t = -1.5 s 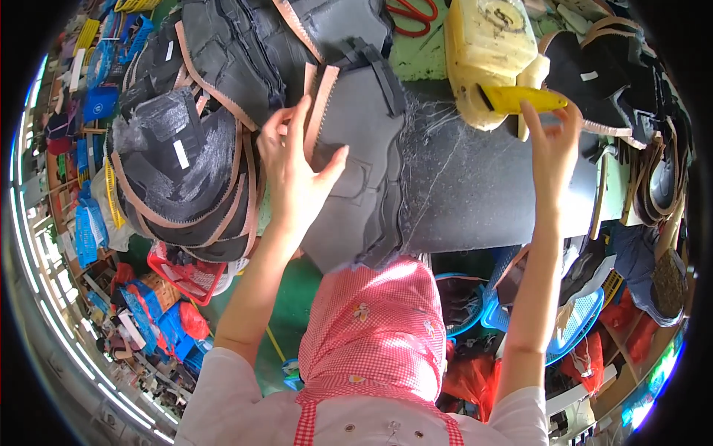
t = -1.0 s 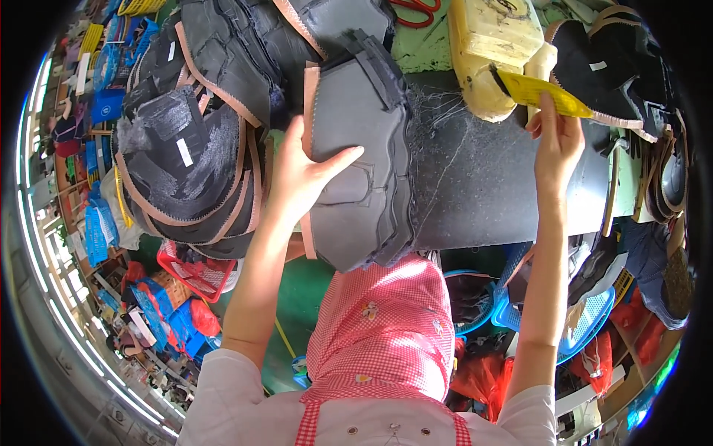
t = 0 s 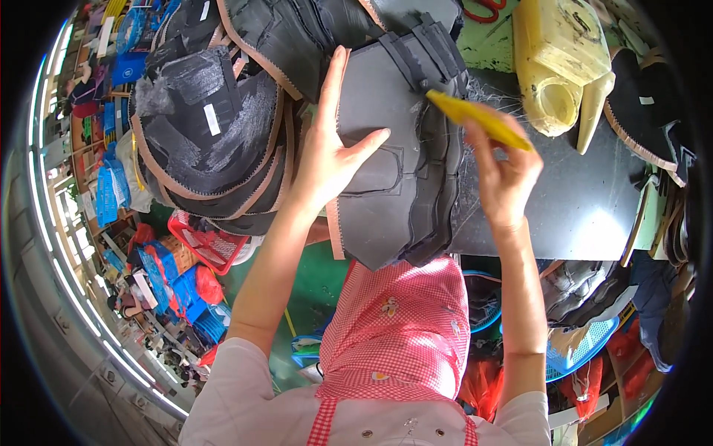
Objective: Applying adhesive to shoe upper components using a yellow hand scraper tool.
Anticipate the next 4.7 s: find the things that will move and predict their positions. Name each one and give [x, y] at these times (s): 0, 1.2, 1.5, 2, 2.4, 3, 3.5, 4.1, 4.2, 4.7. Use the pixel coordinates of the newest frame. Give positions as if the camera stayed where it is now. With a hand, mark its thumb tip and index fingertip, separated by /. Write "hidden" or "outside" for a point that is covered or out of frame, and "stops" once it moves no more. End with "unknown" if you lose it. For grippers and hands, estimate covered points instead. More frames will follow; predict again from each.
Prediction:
yellow glue brush: [479, 118] [448, 182] [389, 242] [468, 203] [580, 125] [491, 120] [488, 121] [451, 212] [458, 233] [493, 141]
gray shoe upper with tan trim: [377, 156] [381, 158] [390, 153] [331, 99] [295, 26] stops
left hand: [385, 134]/[340, 51] [330, 137]/[354, 126] [337, 131]/[359, 128] [252, 78]/[269, 70] [309, 54]/[290, 15] [391, 147]/[356, 91] [390, 145]/[356, 91] [390, 136]/[353, 89] [393, 136]/[352, 90] [389, 130]/[365, 95]
right hand: [466, 131]/[465, 118] [442, 190]/[441, 177] [405, 233]/[383, 217] [467, 203]/[462, 187] [582, 131]/[583, 126] [488, 125]/[493, 120] [483, 119]/[488, 128] [449, 216]/[445, 203] [459, 228]/[453, 217] [477, 167]/[473, 157]

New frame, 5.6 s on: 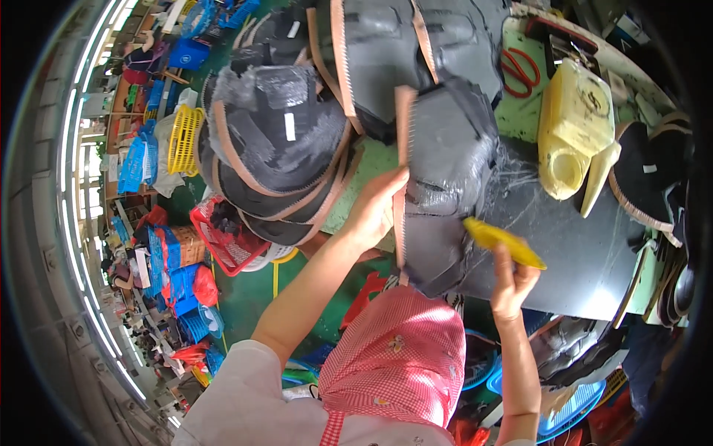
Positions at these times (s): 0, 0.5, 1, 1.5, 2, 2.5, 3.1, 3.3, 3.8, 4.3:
yellow glue brush: [504, 243] [586, 188] [523, 197] [531, 188] [527, 189] [515, 187] [508, 228] [467, 215] [522, 243] [588, 194]
gray shoe upper with tan trim: [442, 190] [358, 46] [358, 46] [358, 46] [358, 46] [358, 46] [358, 46] [358, 46] [358, 46] hidden
gray shoe upper with tan trim: hidden [459, 202] [452, 205] [446, 206] [444, 207] [444, 209] [442, 204] [444, 206] [453, 208] [294, 74]
left hand: [398, 172]/[412, 170] [374, 94]/[365, 59] [445, 200]/[441, 149] [439, 202]/[445, 158] [438, 202]/[444, 158] [441, 200]/[445, 158] [436, 189]/[442, 156] [430, 182]/[428, 149] [440, 196]/[432, 158] [262, 48]/[237, 25]
right hand: [486, 248]/[483, 239] [578, 194]/[583, 185] [513, 201]/[513, 197] [520, 191]/[521, 196] [516, 194]/[519, 188] [514, 196]/[514, 185] [498, 237]/[498, 228] [474, 223]/[467, 201] [515, 248]/[507, 248] [577, 196]/[582, 189]

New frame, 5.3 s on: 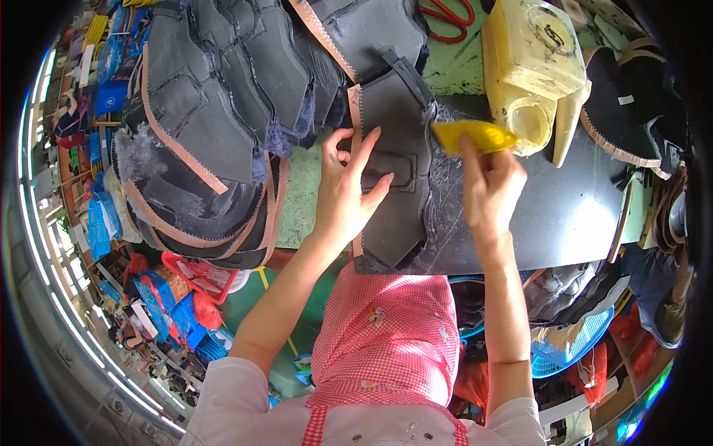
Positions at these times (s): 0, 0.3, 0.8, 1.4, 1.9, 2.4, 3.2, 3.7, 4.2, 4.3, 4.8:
yellow glue brush: [472, 137] [472, 172] [466, 213] [436, 154] [423, 256] [566, 135] stops
gray shoe upper with tan trim: [393, 169] [392, 169] [395, 166] [395, 166] [392, 163] [350, 202] outside hidden hidden hidden hidden
stack of gray shoe uppers: [295, 61] [295, 61] [295, 61] [295, 61] [295, 61] [295, 61] [250, 32] [238, 33] outside hidden [622, 340]
left hand: [387, 179]/[378, 131] [388, 178]/[379, 131] [386, 174]/[377, 130] [360, 151]/[357, 134] [362, 138]/[360, 125] [292, 197]/[310, 206] [151, 86]/[169, 77] [154, 70]/[172, 63] [148, 93]/[170, 75] [160, 47]/[190, 32] [610, 270]/[607, 285]
right hand: [469, 135]/[475, 138] [470, 166]/[469, 152] [461, 226]/[456, 210] [437, 171]/[419, 150] [436, 246]/[428, 235] [552, 178]/[538, 196] [350, 79]/[379, 44] [295, 51]/outside unknown

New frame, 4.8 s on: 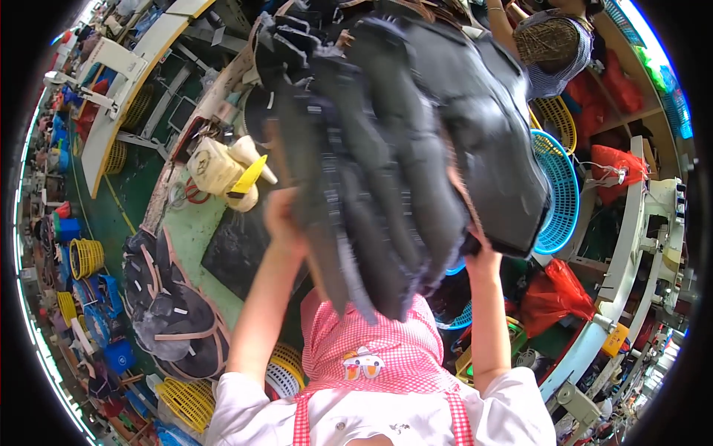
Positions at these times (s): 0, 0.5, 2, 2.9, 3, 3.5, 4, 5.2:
stack of gray shoe uppers: [401, 162] [485, 188] [459, 196] stops
stack of black fur-lined shoe uppers: [284, 56] [284, 56] [284, 56] [284, 56] [284, 56] [284, 56] [287, 54] [294, 44]
left hand: [282, 190]/[303, 190] [447, 183]/[448, 178] [163, 322]/[154, 317] [137, 306]/[125, 297] [145, 261]/[131, 246] [245, 111]/[226, 81] [281, 112]/[252, 88] [296, 94]/[260, 71]
right hand: [473, 227]/[476, 209] [504, 236]/[501, 230] [348, 245]/[345, 241] [331, 64]/[337, 39] [334, 51]/[345, 28] [338, 13]/[344, 15] [300, 52]/[307, 11] [316, 17]/[323, 20]

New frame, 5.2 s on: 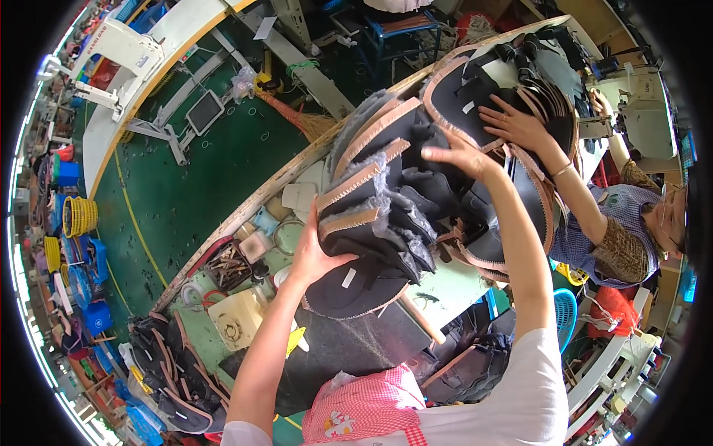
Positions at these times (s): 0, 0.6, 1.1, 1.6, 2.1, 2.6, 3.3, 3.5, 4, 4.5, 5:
stack of black fur-lined shoe uppers: [379, 212] [444, 266] [403, 302] [405, 316] stops
glue-coated cardboard sheet: hidden hidden hidden hidden outside outside outside outside outside [286, 443] [296, 386]
left hand: [355, 257]/[312, 198] [392, 341]/[353, 263] [388, 327]/[355, 299] [315, 415]/[321, 410] [309, 434]/[316, 431] [350, 445]/[350, 440] [388, 442]/[388, 431] outside outside [267, 444]/[264, 432] [269, 408]/[266, 397]
right hand: [423, 154]/[422, 132] [525, 226]/[501, 195] [500, 295]/[511, 280] [338, 398]/[339, 393] [290, 412]/[290, 408] [272, 432]/[273, 430] [291, 436]/[292, 433] outside/[299, 445] outside [329, 428]/[327, 426] [334, 391]/[335, 393]

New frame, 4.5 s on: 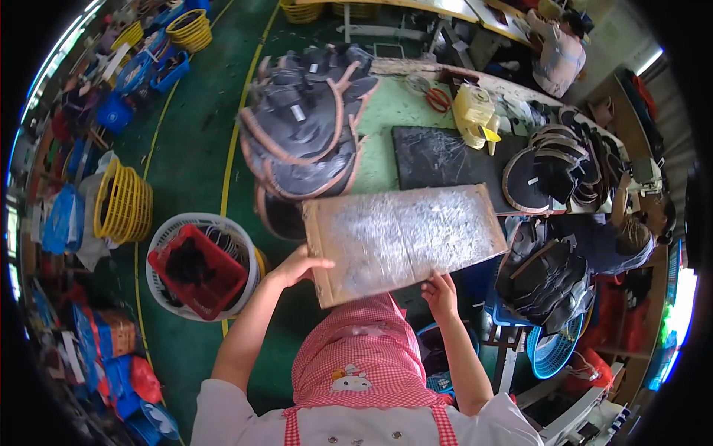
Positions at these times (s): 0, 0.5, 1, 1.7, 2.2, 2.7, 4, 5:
glue-coated cardboard sheet: [403, 242] [436, 198] [445, 166] [473, 159] [451, 186] [446, 182] [459, 166] [459, 166]
black shoe upper with white label: hidden hidden hidden hidden hidden hidden [578, 186] [404, 176]
left hand: [328, 260]/[330, 246] [368, 217]/[349, 220] [399, 144]/[387, 149] [440, 114]/[432, 125] [370, 123]/[366, 125] [373, 126]/[374, 130] [545, 193]/[555, 157] [403, 152]/[412, 135]
right hand: [434, 270]/[431, 268] [460, 228]/[459, 231] [457, 244]/[449, 257] [381, 336]/[383, 340] [379, 326]/[379, 329] [439, 255]/[438, 261] [589, 190]/[596, 183] [487, 152]/[479, 151]

